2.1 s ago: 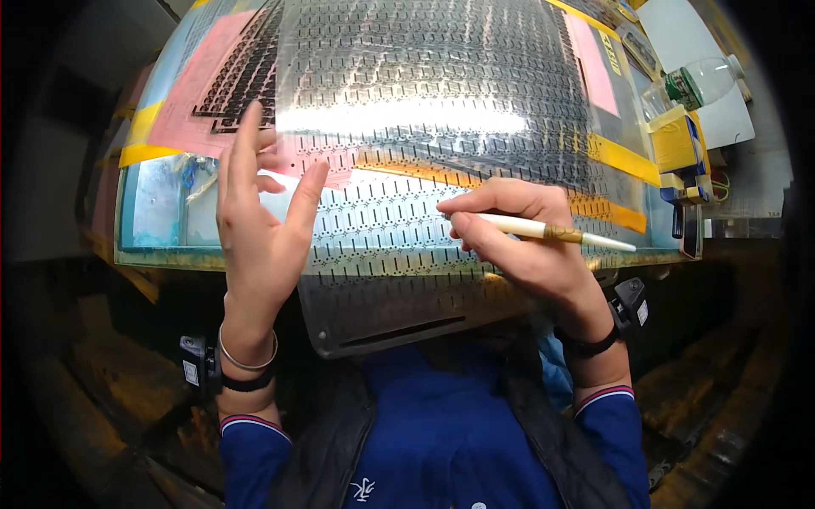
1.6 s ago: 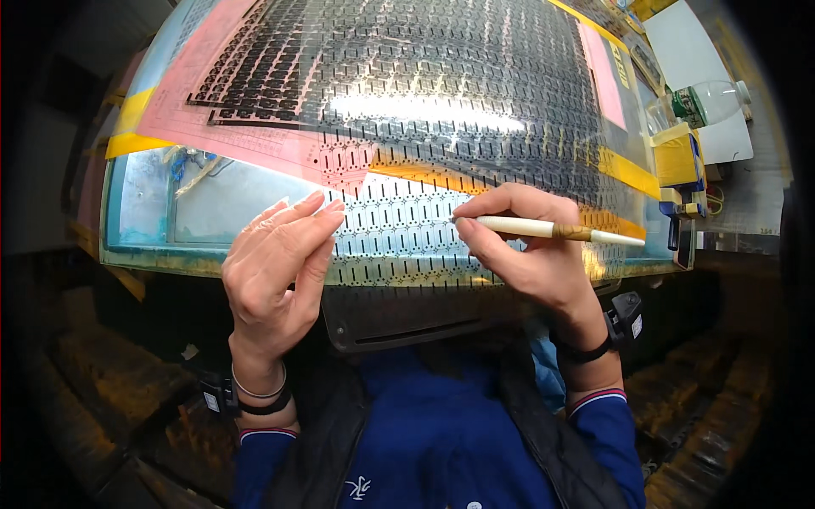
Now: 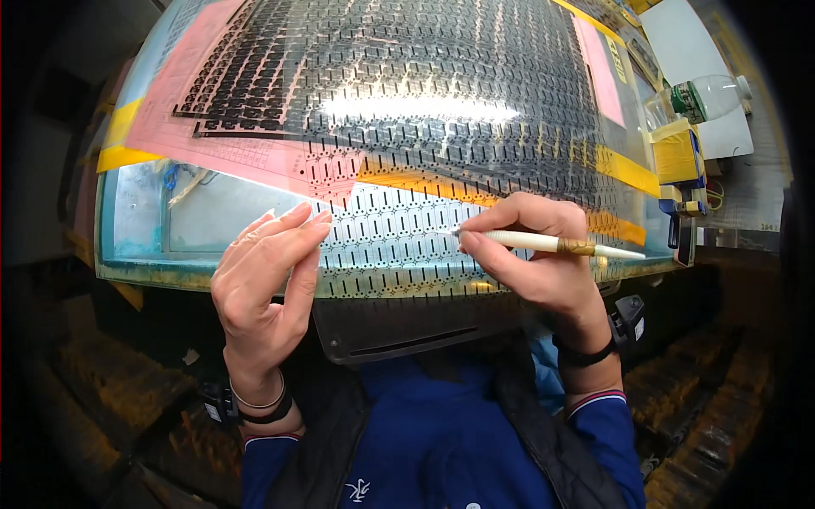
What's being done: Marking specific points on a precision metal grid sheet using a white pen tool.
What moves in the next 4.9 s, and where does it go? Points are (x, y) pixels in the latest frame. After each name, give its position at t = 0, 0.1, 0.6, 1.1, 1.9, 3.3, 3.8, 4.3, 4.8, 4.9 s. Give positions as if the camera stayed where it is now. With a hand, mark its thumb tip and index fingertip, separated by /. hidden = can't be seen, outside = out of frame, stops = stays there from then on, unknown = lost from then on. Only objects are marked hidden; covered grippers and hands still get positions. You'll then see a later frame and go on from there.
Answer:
white pen tool with tape band: (550, 243) (550, 237) (551, 234) (550, 237) (551, 240) (550, 236) (549, 239) (550, 241) (551, 244) (566, 228)
right hand: (467, 229)/(468, 219) (466, 231)/(468, 220) (467, 232)/(468, 224) (467, 233)/(468, 226) (465, 233)/(467, 225) (466, 228)/(467, 221) (466, 228)/(467, 220) (465, 232)/(466, 224) (465, 245)/(466, 236) (488, 232)/(483, 226)

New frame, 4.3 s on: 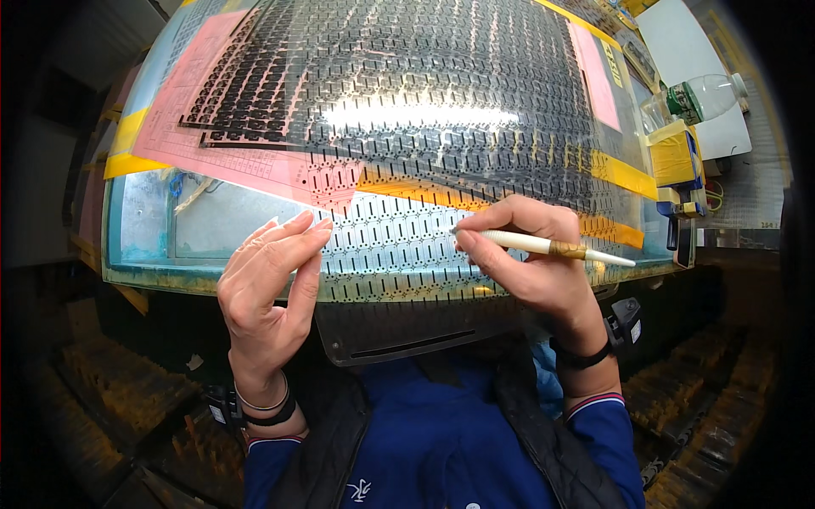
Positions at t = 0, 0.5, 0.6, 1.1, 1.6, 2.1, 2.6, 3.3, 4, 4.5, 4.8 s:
clear sheet with black grid pattern: (446, 173) (446, 173) (449, 165) (448, 159) (447, 153) (447, 153) (450, 148) (450, 130) (441, 134) (440, 121) (439, 113)
white pen tool with tape band: (545, 246) (545, 248) (559, 233) (542, 246) (541, 250) (530, 246) (545, 252) (535, 245) (502, 249) (489, 235) (519, 265)
right hand: (462, 238)/(463, 231) (462, 251)/(463, 242) (484, 237)/(479, 232) (465, 240)/(463, 232) (462, 242)/(459, 232) (450, 248)/(446, 238) (468, 264)/(462, 255) (459, 242)/(452, 232) (424, 247)/(419, 233) (407, 239)/(405, 228) (440, 273)/(435, 264)

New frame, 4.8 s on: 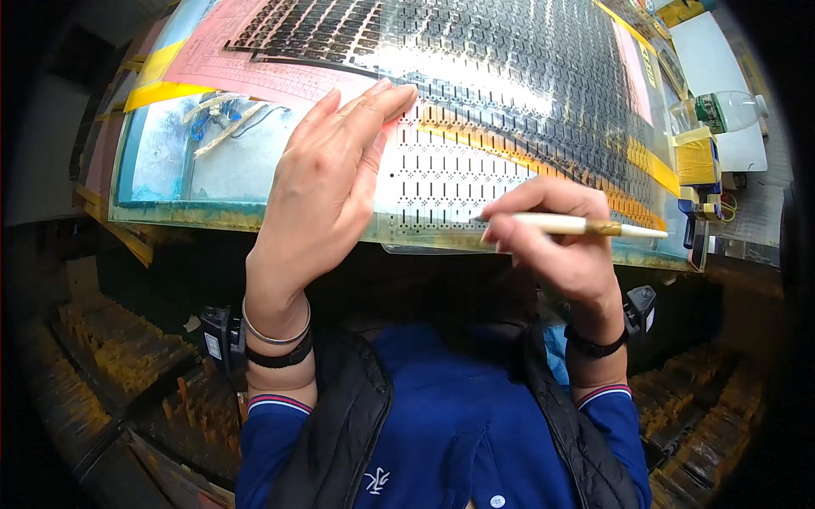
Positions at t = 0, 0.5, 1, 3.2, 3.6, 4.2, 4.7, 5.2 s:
white pen tool with tape band: (570, 225) (601, 212) (595, 238) (599, 225) (598, 221) (589, 219) (589, 221) (584, 214)
left hand: (380, 135)/(407, 91) (395, 161)/(409, 96) (393, 165)/(405, 100) unknown
right hand: (494, 226)/(487, 217) (534, 189)/(530, 181) (529, 228)/(525, 217) (531, 206)/(527, 194) (532, 202)/(528, 193) (522, 199)/(516, 187) (523, 200)/(517, 188) (517, 195)/(511, 181)

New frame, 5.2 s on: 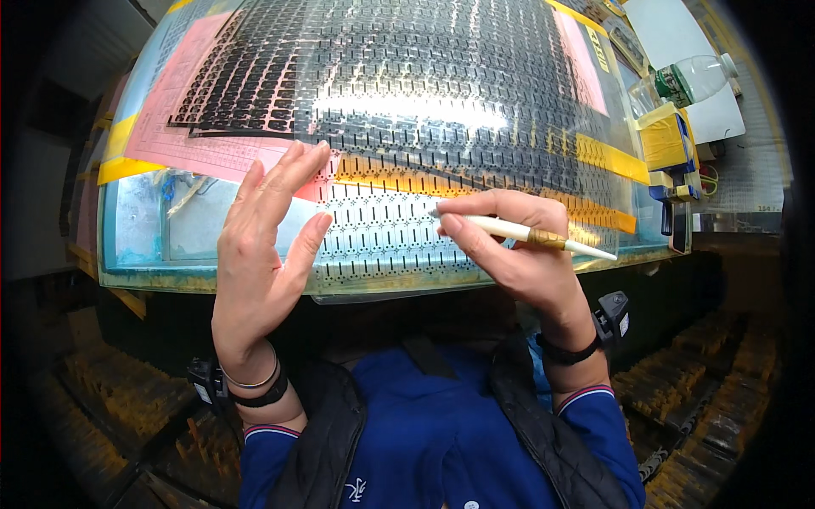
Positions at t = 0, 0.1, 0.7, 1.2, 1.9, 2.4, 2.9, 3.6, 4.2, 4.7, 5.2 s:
white pen tool with tape band: (525, 233) (526, 237) (526, 231) (525, 230) (549, 232) (551, 237) (551, 244) (543, 230) (581, 234) (566, 250) (551, 241)
right hand: (448, 226)/(443, 211) (447, 227)/(443, 214) (448, 222)/(442, 210) (448, 224)/(443, 214) (475, 223)/(471, 215) (476, 234)/(472, 223) (476, 241)/(471, 230) (467, 224)/(463, 211) (513, 219)/(509, 210) (495, 246)/(492, 237) (472, 240)/(469, 230)

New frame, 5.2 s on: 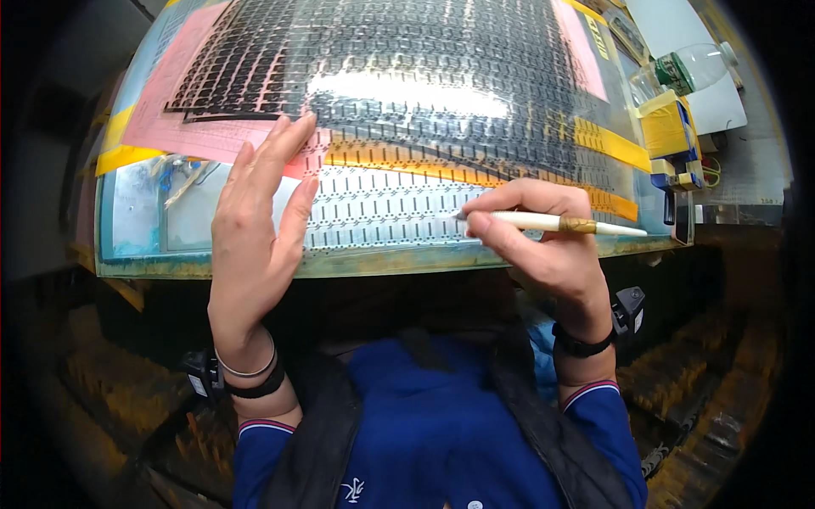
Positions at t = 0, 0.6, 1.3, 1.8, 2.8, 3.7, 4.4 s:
white pen tool with tape band: (551, 223) (528, 227) (514, 229) (457, 339) (519, 236) (525, 238) (522, 230)
right hand: (470, 222)/(466, 212) (446, 231)/(441, 221) (429, 230)/(427, 220) (411, 358)/(389, 321) (435, 234)/(432, 226) (441, 233)/(437, 223) (442, 225)/(439, 220)

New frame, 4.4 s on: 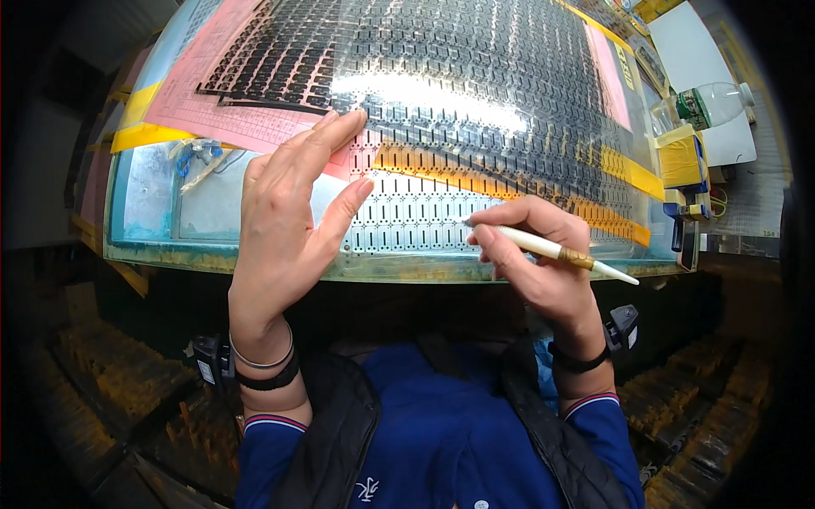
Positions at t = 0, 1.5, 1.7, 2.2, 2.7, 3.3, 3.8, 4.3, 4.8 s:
white pen tool with tape band: (553, 249) (495, 246) (500, 244) (493, 234) (493, 234) (455, 326) (604, 262) (566, 272) (577, 255)
left hand: (363, 184)/(358, 117) (342, 173)/(359, 113) (338, 172)/(360, 114) (339, 172)/(359, 118) (338, 172)/(358, 119) (331, 169)/(353, 115) (355, 183)/(344, 117) stops
right hand: (479, 238)/(476, 233) (414, 243)/(410, 231) (416, 246)/(411, 235) (409, 229)/(403, 212) (412, 228)/(405, 214) (415, 329)/(394, 287) (568, 239)/(540, 208) (500, 260)/(496, 250) (502, 244)/(499, 235)

